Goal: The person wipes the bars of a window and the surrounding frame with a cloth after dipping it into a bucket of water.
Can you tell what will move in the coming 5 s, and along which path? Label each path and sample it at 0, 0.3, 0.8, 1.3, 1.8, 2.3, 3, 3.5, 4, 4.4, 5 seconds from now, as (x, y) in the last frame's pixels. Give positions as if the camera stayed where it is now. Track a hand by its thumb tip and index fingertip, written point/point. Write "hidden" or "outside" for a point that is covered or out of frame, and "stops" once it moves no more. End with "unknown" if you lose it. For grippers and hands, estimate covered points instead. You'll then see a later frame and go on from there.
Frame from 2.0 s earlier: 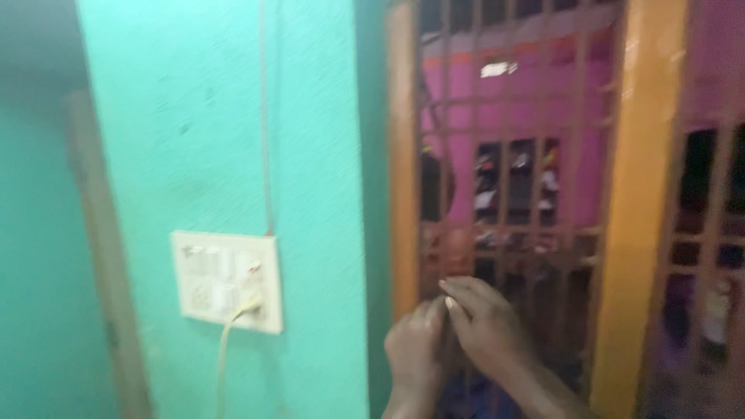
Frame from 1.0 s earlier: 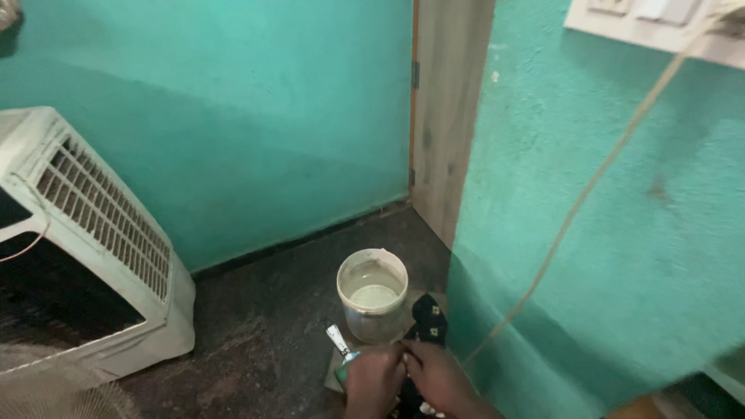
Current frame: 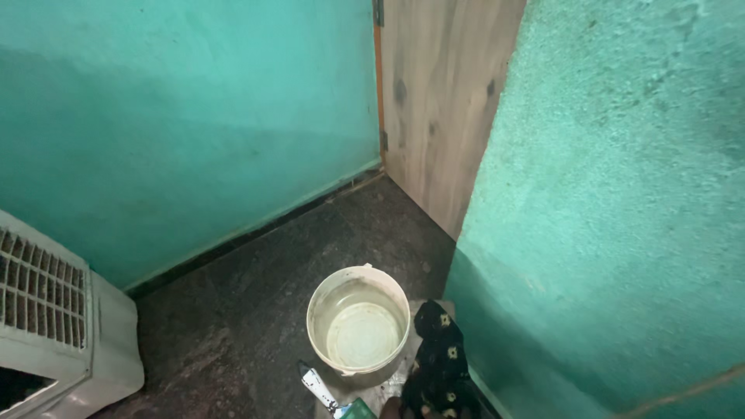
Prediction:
dark patterned cloth: (440, 367) (439, 358) (450, 389) outside outside outside outside outside outside hidden outside
left hand: (406, 389)/(404, 381) (412, 379)/(408, 367) (400, 370)/(397, 364) (429, 400)/(457, 379) outside outside unknown
right hand: (428, 404)/(438, 383) (428, 394)/(444, 369) (454, 400)/(469, 355) (547, 404)/(515, 360) outside outside/(593, 416) outside outside unknown

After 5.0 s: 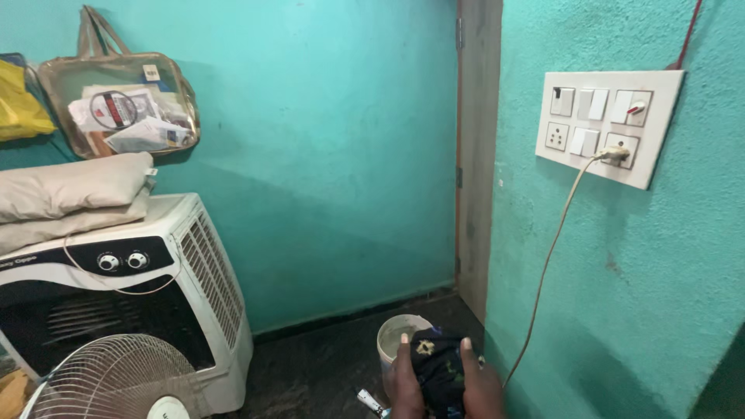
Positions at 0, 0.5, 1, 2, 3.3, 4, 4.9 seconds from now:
dark patterned cloth: (439, 367) (397, 333) (398, 324) (415, 345) (422, 381) (418, 352) (418, 352)
left hand: (399, 338)/(418, 335) (362, 314)/(377, 324) (367, 304)/(380, 315) (406, 352)/(408, 347) (416, 383)/(412, 380) (416, 337)/(416, 336) (407, 332)/(412, 334)
right hand: (469, 344)/(470, 365) (405, 332)/(425, 311) (397, 315)/(412, 305) (417, 331)/(413, 333) (423, 389)/(425, 385) (428, 362)/(428, 372) (434, 345)/(412, 350)

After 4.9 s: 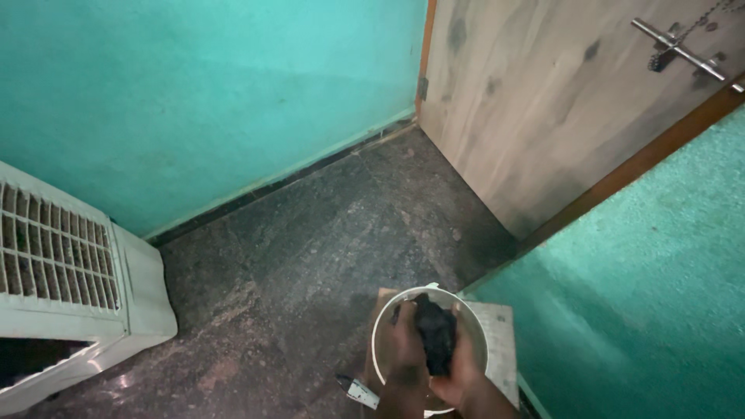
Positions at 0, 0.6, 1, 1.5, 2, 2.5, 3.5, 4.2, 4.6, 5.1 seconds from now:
dark patterned cloth: (434, 333) (415, 325) (414, 327) (448, 335) (438, 332) (446, 339) (436, 339) (447, 349) (446, 337) (419, 339)
left hand: (410, 303)/(417, 295) (424, 310)/(424, 309) (429, 313)/(436, 319) (437, 319)/(434, 318) (459, 323)/(409, 321) (453, 319)/(452, 326) (452, 328)/(447, 341) (432, 314)/(420, 298) (453, 325)/(445, 325) (429, 322)/(422, 332)
right hand: (459, 308)/(416, 317) (440, 321)/(426, 324) (450, 316)/(440, 330) (460, 318)/(459, 334) (477, 311)/(446, 325) (464, 309)/(446, 305) (464, 330)/(447, 340) (466, 319)/(456, 329) (470, 317)/(457, 323) (446, 320)/(424, 333)

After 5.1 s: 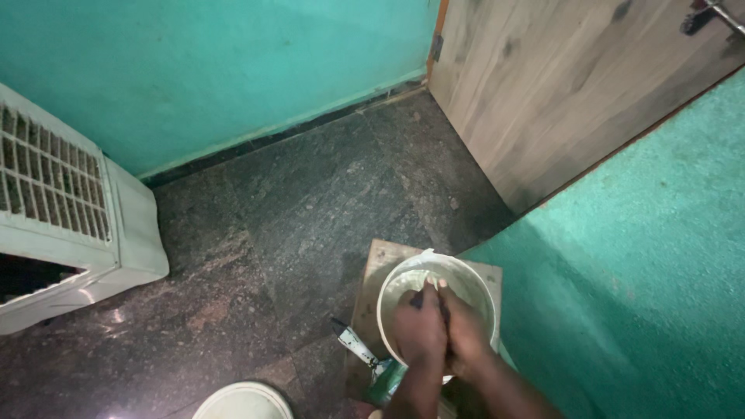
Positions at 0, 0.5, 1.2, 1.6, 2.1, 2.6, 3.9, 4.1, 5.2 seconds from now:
dark patterned cloth: (419, 300) (421, 304) (428, 305) (433, 303) (432, 292) (428, 284) (431, 307) (438, 304) (630, 303)
left hand: (431, 284)/(422, 295) (432, 289)/(427, 303) (411, 282)/(420, 283) (415, 283)/(414, 287) (425, 278)/(429, 276) (449, 274)/(431, 275) (419, 286)/(412, 284) (420, 277)/(421, 282) (652, 276)/(621, 256)
right hand: (447, 284)/(424, 296) (440, 301)/(440, 303) (432, 297)/(428, 279) (440, 283)/(433, 288) (435, 279)/(437, 275) (458, 266)/(435, 266) (448, 284)/(428, 277) (453, 287)/(431, 289) (700, 340)/(659, 273)

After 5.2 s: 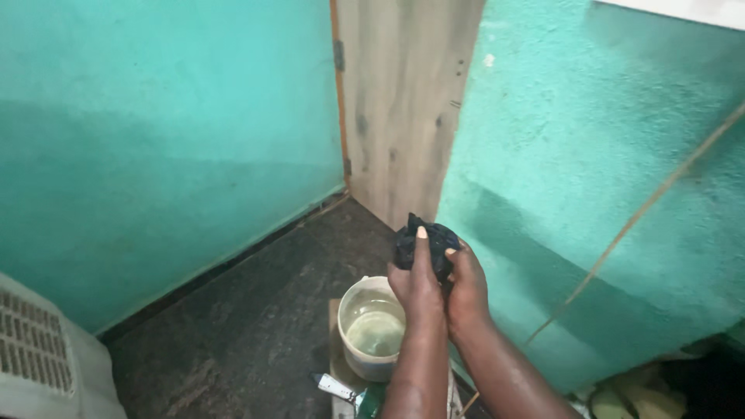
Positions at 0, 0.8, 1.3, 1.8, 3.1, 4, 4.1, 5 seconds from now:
dark patterned cloth: (427, 248) outside outside outside hidden hidden hidden hidden
left hand: (419, 229)/(420, 231) outside/(728, 237) outside outside unknown
right hand: (454, 251)/(438, 233) outside outside unknown

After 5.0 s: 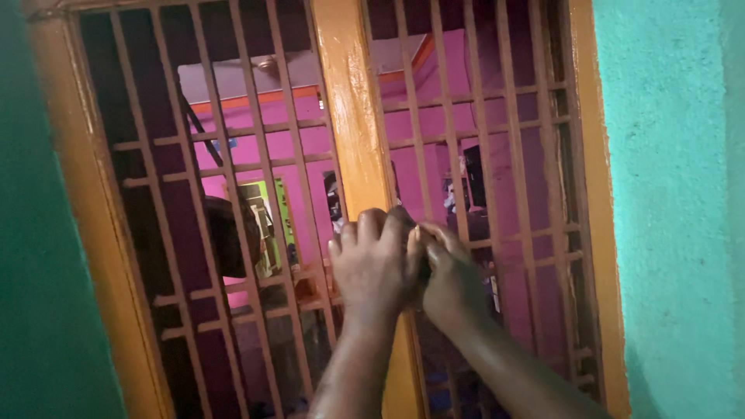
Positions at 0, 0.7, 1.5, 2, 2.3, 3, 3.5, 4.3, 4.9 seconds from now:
dark patterned cloth: (414, 247) (398, 212) (399, 208) (414, 199) (408, 146) (385, 61) (397, 113) (355, 20) (360, 61)
left hand: (413, 229)/(395, 213) (394, 229)/(381, 192) (397, 237)/(383, 189) (405, 226)/(392, 183) (404, 176)/(391, 140) (385, 98)/(370, 58) (396, 135)/(374, 107) (355, 52)/(336, 16) (370, 97)/(344, 68)
right hand: (417, 250)/(415, 224) (398, 235)/(390, 194) (415, 223)/(398, 184) (413, 213)/(403, 177) (414, 167)/(403, 128) (398, 85)/(385, 51) (406, 125)/(403, 120) (370, 20)/(352, 13) (384, 85)/(366, 65)

